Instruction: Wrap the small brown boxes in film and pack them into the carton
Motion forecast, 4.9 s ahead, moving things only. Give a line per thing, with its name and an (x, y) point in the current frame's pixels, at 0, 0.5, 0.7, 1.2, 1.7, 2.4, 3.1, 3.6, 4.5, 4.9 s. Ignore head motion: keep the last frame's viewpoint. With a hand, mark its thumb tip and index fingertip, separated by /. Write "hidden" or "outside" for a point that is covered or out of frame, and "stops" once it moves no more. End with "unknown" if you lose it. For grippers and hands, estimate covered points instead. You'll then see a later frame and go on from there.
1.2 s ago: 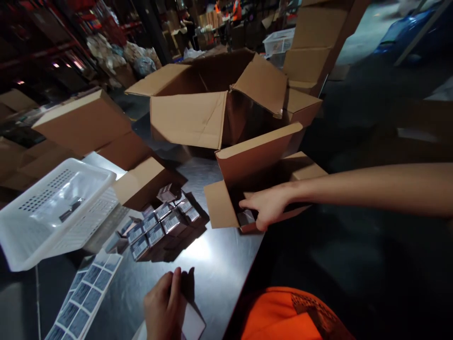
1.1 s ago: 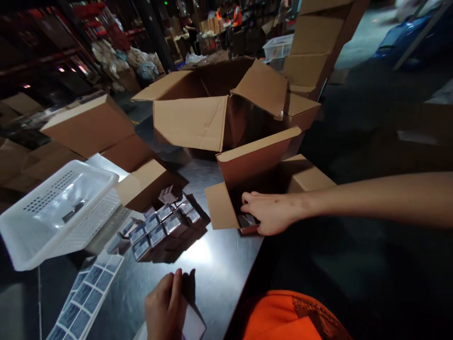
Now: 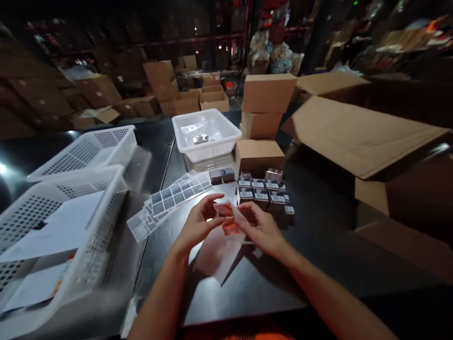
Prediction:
small brown box: (277, 201) (277, 201) (277, 201) (277, 201) (277, 201) (277, 201) (277, 201) (248, 226) (253, 235) (253, 235)
nearly empty white label backing sheet: (221, 246) (223, 249) (223, 251) (222, 259) (224, 260) (232, 268) (225, 271) (233, 281) stops
square film label: hidden (223, 233) (223, 231) (229, 229) (235, 231) (240, 230) (251, 236) (261, 241) (257, 230) (257, 230)
square film label: hidden (241, 239) (238, 239) (246, 234) (252, 248) (245, 250) (240, 251) hidden hidden hidden
left hand: (228, 219)/(224, 198) (230, 224)/(226, 212) (229, 219)/(223, 215) (228, 214)/(213, 228) (236, 228)/(228, 235) (242, 226)/(238, 235) (224, 221)/(222, 228) (256, 242)/(247, 216) (248, 240)/(248, 218) (252, 242)/(250, 219)
right hand: (235, 220)/(237, 212) (244, 227)/(242, 213) (239, 245)/(239, 217) (241, 243)/(237, 221) (243, 235)/(241, 223) (244, 235)/(240, 235) (278, 205)/(306, 174) (263, 235)/(259, 230) (262, 227)/(268, 208) (261, 226)/(268, 208)

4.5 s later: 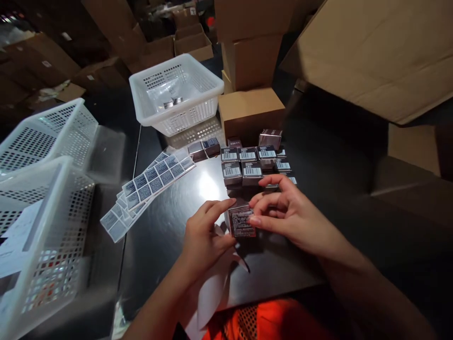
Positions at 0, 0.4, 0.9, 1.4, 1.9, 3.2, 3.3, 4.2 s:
small brown box: (241, 221) (242, 221) (243, 222) (242, 222) (206, 197) (223, 202) (235, 211) (242, 217)
square film label: (243, 223) (242, 222) (243, 223) (243, 223) (206, 197) (217, 204) (226, 212) (231, 218)
square film label: hidden hidden hidden hidden hidden (263, 222) (260, 223) (249, 219)
left hand: (236, 227)/(234, 202) (240, 231)/(237, 203) (238, 230)/(237, 204) (243, 232)/(237, 204) (218, 208)/(196, 185) (228, 218)/(211, 190) (236, 226)/(221, 198) (241, 233)/(228, 204)
right hand: (248, 219)/(259, 187) (247, 218)/(260, 188) (247, 219)/(259, 188) (244, 215)/(258, 187) (225, 249)/(224, 216) (271, 219)/(280, 211) (264, 211)/(270, 197) (252, 213)/(263, 182)

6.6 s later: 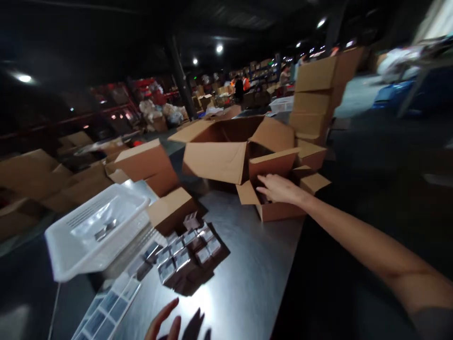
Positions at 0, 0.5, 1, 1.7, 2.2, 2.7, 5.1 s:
small brown box: (183, 262) (183, 262) hidden hidden hidden hidden (175, 312)
sheet of dark labels: (106, 312) (106, 312) (108, 310) (86, 339) outside outside outside
right hand: (255, 189)/(255, 184) outside outside outside outside/(148, 300) outside/(153, 304) (183, 312)/(175, 303)

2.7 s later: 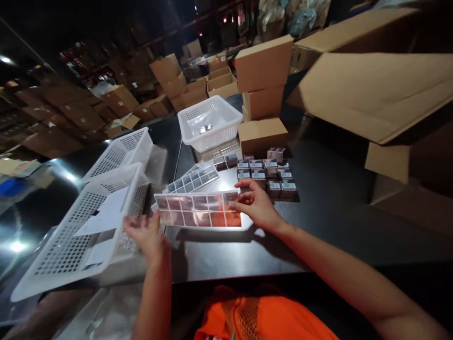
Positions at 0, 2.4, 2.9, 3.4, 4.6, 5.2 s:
small brown box: hidden (241, 205) (249, 212) (249, 213) (221, 189) (219, 187)
sheet of dark labels: (198, 210) (216, 237) (216, 237) (216, 237) (209, 227) (209, 223)
square film label: hidden hidden (247, 204) (246, 205) (221, 187) (219, 185)
square film label: hidden hidden hidden hidden (231, 224) (241, 210)
right hand: (229, 207)/(234, 190) (258, 208)/(259, 199) (249, 199)/(258, 181) (248, 201)/(258, 183) (233, 226)/(227, 216) (236, 229)/(230, 232)

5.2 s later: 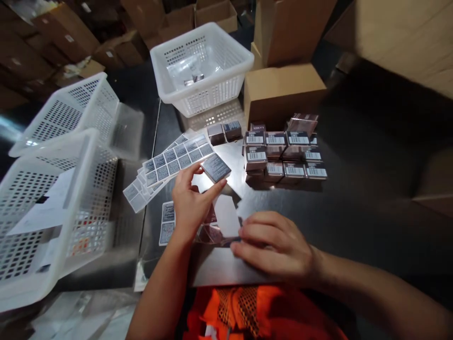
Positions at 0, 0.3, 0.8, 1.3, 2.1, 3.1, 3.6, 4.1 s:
small brown box: (216, 169) (234, 188) (258, 208) (258, 208) (255, 207) outside outside hidden
sheet of dark labels: (202, 224) (213, 243) stops
square film label: (216, 168) (224, 180) (243, 208) (244, 208) (241, 208) hidden hidden hidden
square film label: (261, 223) (280, 217) (267, 211) (266, 211) (260, 212) hidden hidden hidden
left hand: (221, 179)/(205, 164) (233, 203)/(223, 175) (246, 221)/(248, 189) stops
right hand: (248, 247)/(237, 252) (297, 211)/(313, 202) (277, 204)/(290, 169) (274, 204)/(286, 170) (270, 202)/(285, 171) outside outside unknown

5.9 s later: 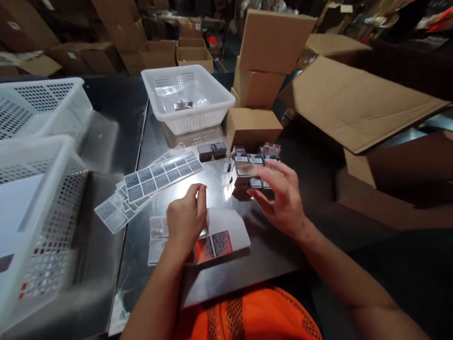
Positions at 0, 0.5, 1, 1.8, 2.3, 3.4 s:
small brown box: (244, 176) (230, 195) (238, 212) (241, 213) (241, 213) (208, 187)
sheet of dark labels: (202, 238) (217, 261) (219, 256) (219, 256) (219, 256) (207, 235)
square film label: (226, 221) (234, 220) (266, 199) (251, 206) (249, 208) (215, 183)
left hand: (201, 190)/(203, 190) (232, 210)/(223, 184) (238, 216)/(236, 194) (239, 219)/(237, 197) (239, 219)/(239, 197) (218, 194)/(205, 178)
right hand: (252, 194)/(247, 180) (245, 217)/(244, 207) (271, 193)/(271, 187) (257, 201)/(262, 183) (256, 201)/(262, 184) (242, 229)/(237, 230)

